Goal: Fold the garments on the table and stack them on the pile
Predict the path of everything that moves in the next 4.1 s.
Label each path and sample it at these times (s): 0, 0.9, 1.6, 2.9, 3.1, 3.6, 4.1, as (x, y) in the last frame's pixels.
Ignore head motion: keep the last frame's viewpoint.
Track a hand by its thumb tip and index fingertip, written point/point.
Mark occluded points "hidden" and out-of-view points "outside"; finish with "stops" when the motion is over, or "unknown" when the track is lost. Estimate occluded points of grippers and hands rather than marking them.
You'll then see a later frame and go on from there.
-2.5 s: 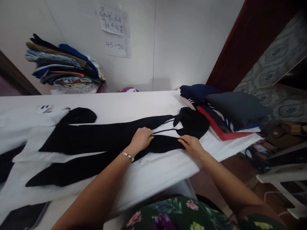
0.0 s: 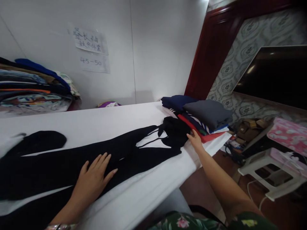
white hoodie with black sleeves and hood: (86, 167) (79, 178) (74, 179) (78, 178) stops
left hand: (113, 170)/(111, 156) (114, 170)/(113, 157) (108, 149)/(112, 149) (122, 161)/(120, 150) stops
right hand: (186, 133)/(190, 128) (136, 159)/(130, 148) (135, 166)/(131, 153) (145, 139)/(144, 132) (143, 135)/(143, 127) (156, 131)/(153, 128) (162, 139)/(161, 135)

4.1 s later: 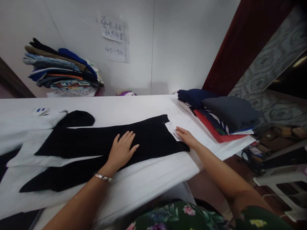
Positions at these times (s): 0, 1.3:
white hoodie with black sleeves and hood: (103, 152) (158, 144)
left hand: (137, 144)/(136, 135) (126, 147)/(126, 141)
right hand: (175, 131)/(174, 127) (182, 128)/(183, 119)

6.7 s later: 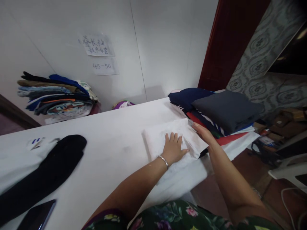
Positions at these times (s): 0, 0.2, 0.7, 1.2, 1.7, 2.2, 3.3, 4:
white hoodie with black sleeves and hood: (174, 142) (171, 142) (171, 149) (172, 146) (166, 149) (151, 146) (152, 150) (150, 152)
left hand: (189, 149)/(181, 136) (190, 149)/(183, 136) (169, 133)/(164, 129) (154, 129)/(149, 129) (149, 133)/(144, 130) (129, 144)/(124, 146) (146, 138)/(145, 133) (146, 138)/(144, 133)
right hand: (195, 122)/(191, 122) (183, 129)/(182, 117) (175, 134)/(176, 128) (191, 140)/(194, 132) (191, 141)/(192, 134) (169, 128)/(170, 123) (145, 130)/(148, 123) (139, 130)/(140, 123)

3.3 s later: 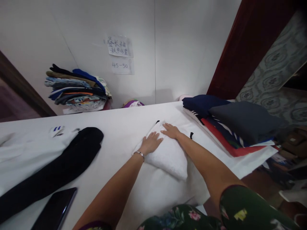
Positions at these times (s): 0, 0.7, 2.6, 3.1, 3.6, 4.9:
white hoodie with black sleeves and hood: (166, 151) (163, 152) (165, 157) (165, 150) (166, 156) (163, 149)
right hand: (161, 130)/(162, 124) (154, 129)/(154, 123) (186, 146)/(176, 149) (182, 148)/(177, 147) (187, 154)/(182, 148) (189, 169)/(188, 171)

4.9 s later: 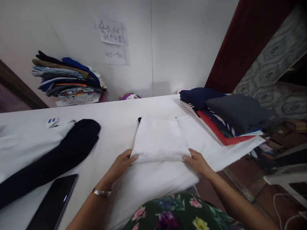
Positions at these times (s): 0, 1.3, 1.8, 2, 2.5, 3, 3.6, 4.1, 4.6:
left hand: (138, 156)/(139, 155) (139, 122)/(140, 129) (138, 120)/(138, 123) (136, 123)/(136, 125) (141, 121)/(140, 123) (152, 120)/(148, 116) (155, 122)/(151, 120) (161, 135)/(159, 130) (140, 140)/(137, 139)
right hand: (183, 157)/(183, 159) (177, 124)/(177, 130) (177, 121)/(178, 127) (176, 122)/(178, 127) (175, 118)/(173, 123) (165, 120)/(166, 115) (164, 122)/(165, 119) (162, 134)/(160, 128) (179, 131)/(179, 130)

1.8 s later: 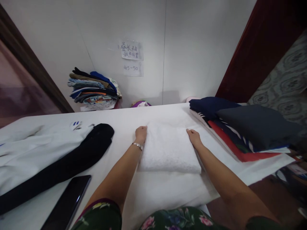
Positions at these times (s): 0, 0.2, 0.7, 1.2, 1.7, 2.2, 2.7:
left hand: (148, 126)/(148, 129) (147, 129)/(146, 131) (151, 127)/(150, 129) (161, 127)/(158, 123) (164, 129)/(160, 127) (171, 143)/(168, 138) (150, 146)/(147, 145)
right hand: (186, 130)/(187, 135) (186, 131)/(188, 136) (184, 127)/(183, 131) (174, 128)/(176, 123) (174, 130)/(175, 127) (171, 142)/(169, 136) (189, 140)/(188, 138)

